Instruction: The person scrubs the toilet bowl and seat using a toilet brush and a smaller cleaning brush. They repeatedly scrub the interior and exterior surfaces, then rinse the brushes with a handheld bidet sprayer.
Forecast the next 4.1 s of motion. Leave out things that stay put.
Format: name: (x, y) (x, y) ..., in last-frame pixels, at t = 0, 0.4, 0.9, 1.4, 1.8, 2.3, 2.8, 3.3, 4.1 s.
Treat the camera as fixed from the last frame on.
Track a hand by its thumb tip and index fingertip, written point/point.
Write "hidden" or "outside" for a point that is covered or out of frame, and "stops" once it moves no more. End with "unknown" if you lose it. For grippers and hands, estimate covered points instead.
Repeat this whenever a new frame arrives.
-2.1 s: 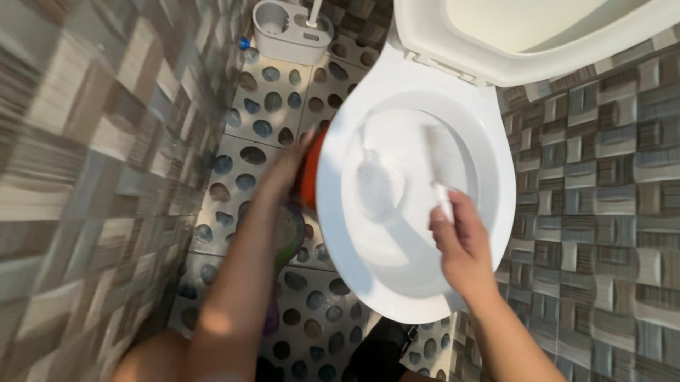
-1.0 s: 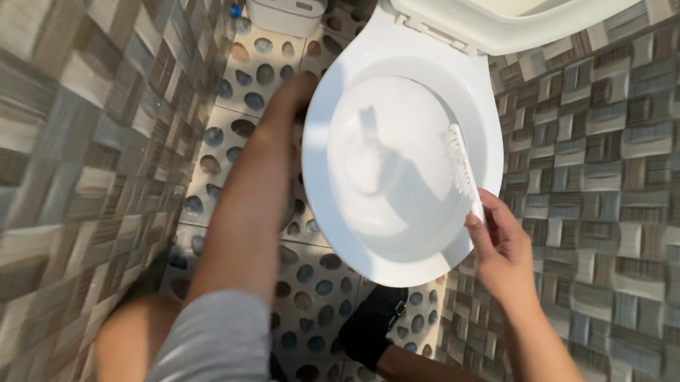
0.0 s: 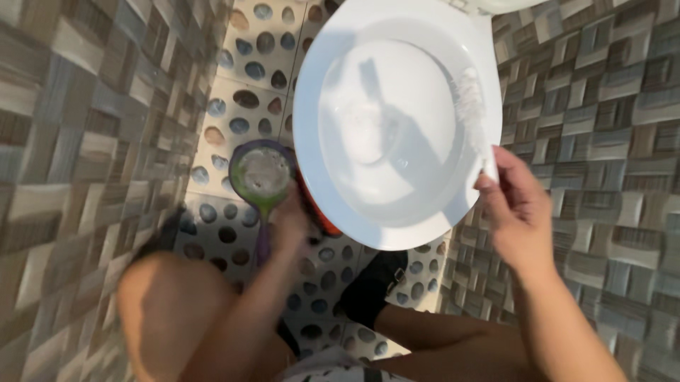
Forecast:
orange-bristled black scrub brush: (317, 207) (302, 191) (383, 243) (280, 46) outside outside outside stops
small white cleaning brush: (479, 127) (508, 145) (522, 156) (432, 45) outside outside outside outside outside
left hand: (303, 197)/(312, 200) (291, 186)/(317, 185) (368, 213)/(376, 214) (286, 49)/(275, 62) (352, 5)/outside outside outside outside outside
right hand: (481, 179)/(482, 151) (511, 201)/(509, 171) (519, 209)/(521, 183) (456, 85)/(458, 60) outside outside outside outside outside

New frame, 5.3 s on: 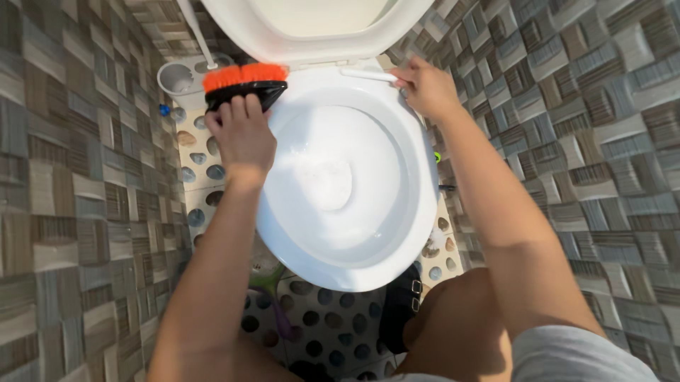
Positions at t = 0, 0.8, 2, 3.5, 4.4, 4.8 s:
orange-bristled black scrub brush: (245, 85) (236, 88) (178, 132) (224, 147) stops
small white cleaning brush: (369, 74) (365, 79) (297, 158) (349, 276) (363, 95) (373, 73)
left hand: (264, 111)/(252, 107) (258, 111)/(246, 105) (200, 145)/(189, 144) (259, 158)/(244, 150) (263, 168)/(236, 151) (262, 169)/(236, 154)
right hand: (386, 79)/(378, 69) (387, 90)/(380, 83) (315, 167)/(303, 160) (392, 282)/(373, 266) (396, 107)/(387, 93) (403, 94)/(394, 79)

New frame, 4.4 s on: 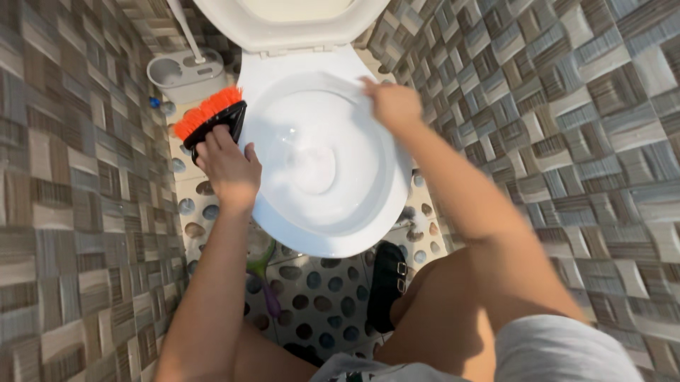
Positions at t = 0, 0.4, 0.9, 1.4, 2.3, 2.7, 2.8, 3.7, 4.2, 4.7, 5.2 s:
orange-bristled black scrub brush: (212, 120) (213, 125) (203, 141) (218, 249) (356, 326) (429, 367) outside stops
small white cleaning brush: (346, 84) (356, 64) (379, 79) (242, 250) hidden hidden hidden hidden hidden hidden hidden
black handheld sprayer with hose: hidden hidden hidden hidden hidden hidden hidden hidden outside (550, 321) (501, 273)
left hand: (252, 147)/(227, 130) (251, 148)/(227, 133) (214, 157)/(194, 152) (219, 239)/(213, 241) (267, 277)/(244, 276) (453, 245)/(448, 227) (510, 275)/(508, 257) (563, 378)/(559, 372) outside (560, 335)/(555, 327) (510, 278)/(507, 275)
right hand: (376, 96)/(368, 83) (383, 84)/(375, 69) (389, 103)/(387, 96) (265, 278)/(260, 256) (418, 172)/(421, 145) (570, 291)/(569, 284) (588, 350)/(593, 347) outside (571, 372)/(560, 370) outside outside

